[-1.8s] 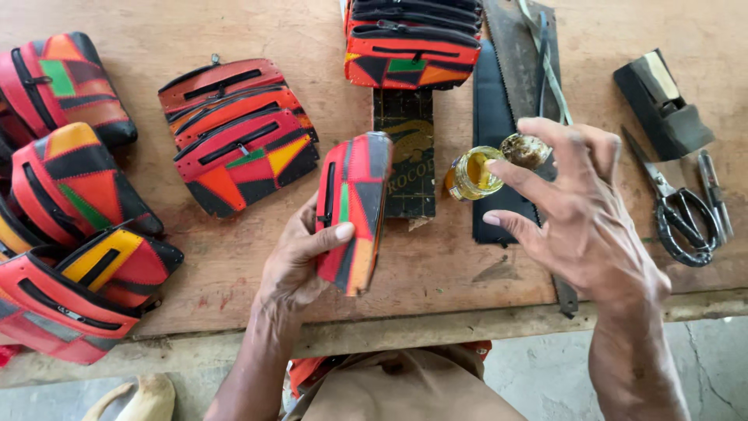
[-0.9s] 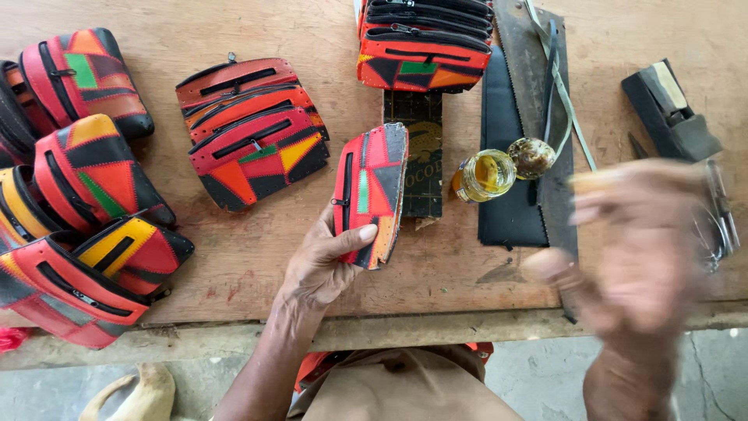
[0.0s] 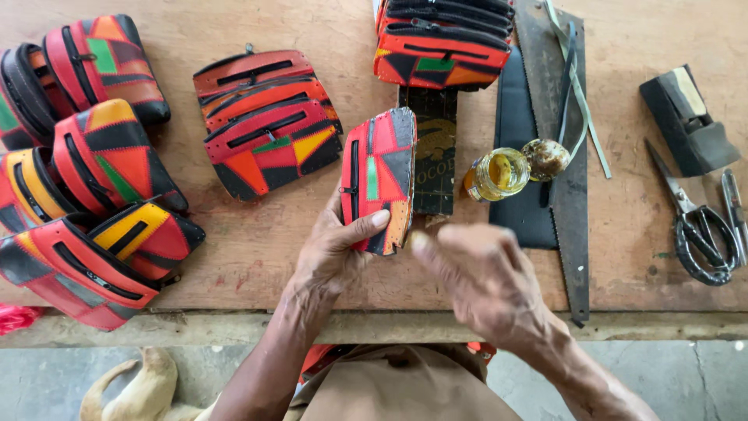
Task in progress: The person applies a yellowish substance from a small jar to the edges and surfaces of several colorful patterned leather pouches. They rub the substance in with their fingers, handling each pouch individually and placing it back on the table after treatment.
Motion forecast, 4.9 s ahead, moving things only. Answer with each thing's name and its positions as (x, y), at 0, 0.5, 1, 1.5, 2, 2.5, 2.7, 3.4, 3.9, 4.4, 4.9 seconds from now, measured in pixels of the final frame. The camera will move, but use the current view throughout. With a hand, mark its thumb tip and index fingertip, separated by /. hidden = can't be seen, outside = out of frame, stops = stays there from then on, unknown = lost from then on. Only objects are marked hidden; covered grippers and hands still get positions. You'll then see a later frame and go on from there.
red patchwork leather pouch with green strip and white triangle: (379, 181) (385, 187) (394, 217) (388, 227) (386, 221) (380, 212) (373, 205) (367, 195) (359, 191) (346, 180) (375, 248)
left hand: (384, 217)/(373, 166) (384, 224)/(383, 171) (382, 258)/(374, 176) (387, 268)/(379, 182) (386, 264)/(374, 178) (384, 254)/(365, 171) (378, 246)/(351, 163) (375, 233)/(348, 156) (370, 226)/(339, 151) (337, 200)/(330, 157) (367, 276)/(363, 244)
right hand: (434, 256)/(416, 230) (424, 262)/(408, 228) (466, 222)/(458, 186) (490, 214)/(464, 188) (471, 233)/(456, 194) (449, 256)/(431, 206) (448, 281)/(406, 259) (446, 266)/(413, 235) (434, 271)/(403, 239) (494, 244)/(503, 196) (513, 221)/(517, 184)

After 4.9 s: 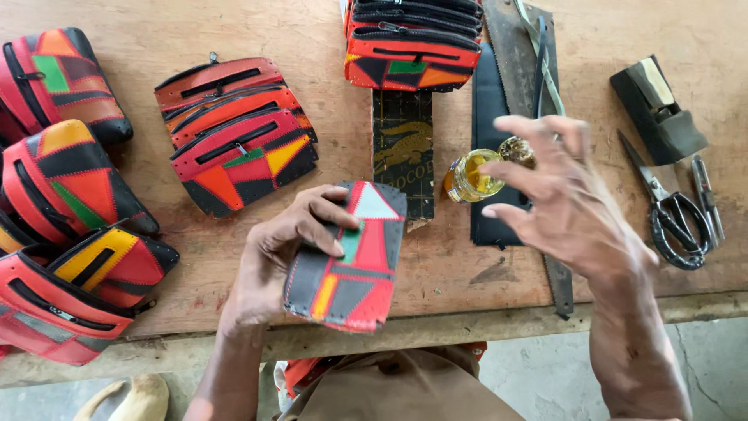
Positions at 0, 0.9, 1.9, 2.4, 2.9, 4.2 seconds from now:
red patchwork leather pouch with green strip and white triangle: (347, 257) (350, 281) (331, 249) (327, 231) (322, 227) (333, 189)
left hand: (340, 287)/(334, 254) (343, 320)/(332, 291) (328, 296)/(316, 263) (327, 276)/(310, 244) (329, 262)/(309, 243) (337, 217)/(340, 180)
right hand: (489, 217)/(490, 179) (419, 316)/(421, 200) (406, 316)/(389, 237) (408, 307)/(380, 266) (407, 294)/(387, 264) (499, 226)/(503, 180)

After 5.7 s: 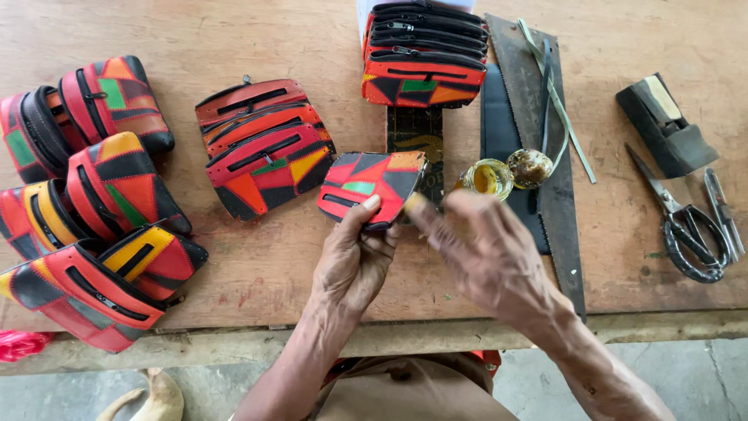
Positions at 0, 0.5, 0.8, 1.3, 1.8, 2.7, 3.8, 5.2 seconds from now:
red patchwork leather pouch with green strip and white triangle: (372, 187) (364, 184) (368, 183) (375, 193) (370, 195) (379, 197) (355, 189) (346, 182)
left hand: (369, 200)/(372, 193) (367, 194)/(371, 189) (368, 198)/(372, 193) (374, 206)/(379, 197) (371, 212)/(370, 191) (377, 209)/(378, 191) (377, 220)/(363, 193) (374, 213)/(354, 184)
right hand: (445, 244)/(409, 208) (440, 239)/(417, 207) (430, 240)/(416, 196) (453, 212)/(438, 178) (505, 215)/(498, 183) (420, 298)/(408, 228) (440, 266)/(435, 208) (447, 253)/(416, 223)

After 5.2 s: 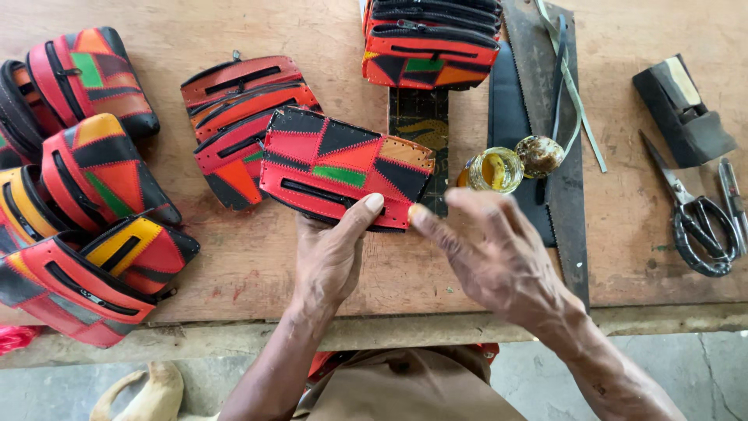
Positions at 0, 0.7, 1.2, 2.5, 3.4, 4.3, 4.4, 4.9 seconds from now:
red patchwork leather pouch with green strip and white triangle: (345, 170) (340, 162) (311, 233) (296, 244) (287, 232) (360, 148) (399, 126) (439, 76)
left hand: (374, 203)/(353, 171) (351, 200)/(348, 171) (312, 180)/(330, 190) (315, 187)/(310, 214) (291, 172)/(295, 206) (328, 148)/(324, 123) (370, 125)/(378, 107) (432, 52)/(448, 44)
right hand: (451, 248)/(421, 217) (517, 217)/(518, 186) (467, 269)/(488, 197) (410, 290)/(395, 249) (426, 292)/(402, 270) (405, 301)/(392, 275) (405, 301)/(390, 274) (422, 301)/(403, 272)

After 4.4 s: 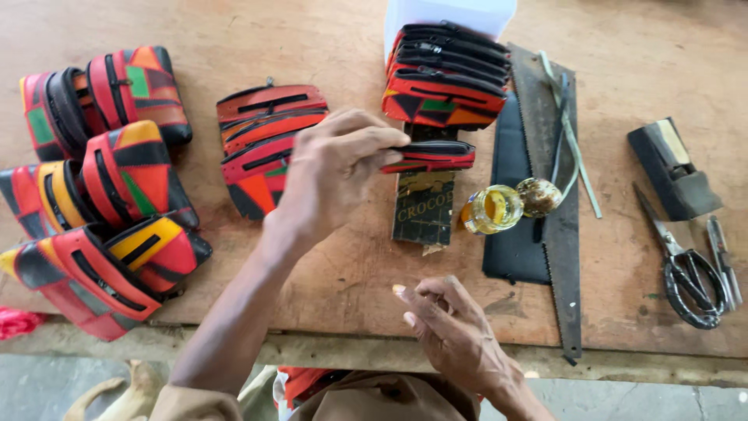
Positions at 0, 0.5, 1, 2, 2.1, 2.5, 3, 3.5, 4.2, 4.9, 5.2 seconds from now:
red patchwork leather pouch with green strip and white triangle: (418, 156) (458, 116) (456, 118) (446, 120) stops
red patchwork leather pouch with orange and yellow triangles: (259, 179) (259, 179) (259, 179) (259, 179) (259, 179) (299, 209) (354, 234) (353, 231) (377, 233) (397, 239) (402, 235)
left hand: (395, 151)/(404, 137) (451, 96)/(466, 90) (445, 94)/(461, 74) (314, 210)/(304, 136) (318, 207)/(305, 140) (333, 216)/(322, 184) (395, 271)/(381, 207) (372, 254)/(363, 200) (370, 239)/(384, 203) (377, 259)/(411, 210) (377, 256)/(412, 206)
right hand: (411, 317)/(400, 289) (428, 319)/(412, 288) (427, 303)/(417, 270) (421, 296)/(417, 266) (420, 295)/(417, 266) (427, 301)/(423, 272) (516, 270)/(522, 224) (514, 250)/(510, 200) (504, 303)/(537, 229) (429, 298)/(432, 232) (422, 300)/(418, 247)

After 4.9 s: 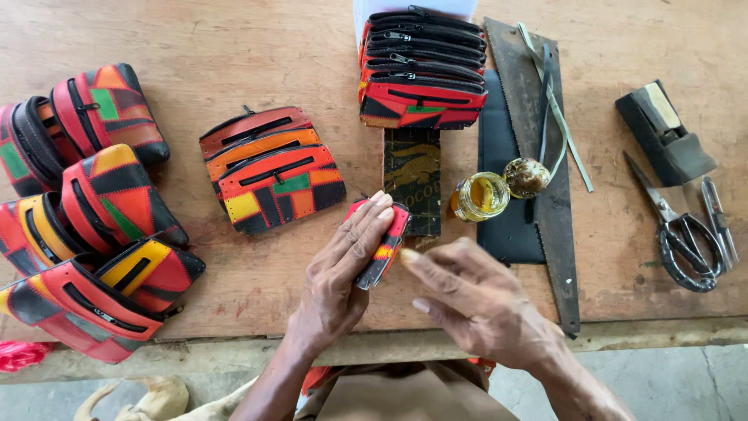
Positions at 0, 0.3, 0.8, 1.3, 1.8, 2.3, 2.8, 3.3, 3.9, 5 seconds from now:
red patchwork leather pouch with orange and yellow triangles: (378, 240) (381, 235) (378, 235) (379, 231) (394, 234) (384, 227) (383, 223) (383, 223) (370, 216) (377, 229)
left hand: (360, 261)/(388, 210) (360, 258)/(389, 205) (369, 241)/(378, 201) (364, 241)/(374, 197) (376, 240)/(391, 199) (369, 234)/(383, 187) (363, 234)/(381, 186) (362, 245)/(381, 185) (361, 235)/(367, 178) (373, 241)/(379, 195)
right hand: (416, 297)/(411, 231) (410, 299)/(398, 250) (500, 245)/(502, 199) (506, 238)/(509, 200) (451, 312)/(463, 218) (416, 280)/(395, 246) (415, 273)/(399, 242) (409, 271)/(403, 217) (388, 329)/(379, 253) (403, 285)/(379, 270)

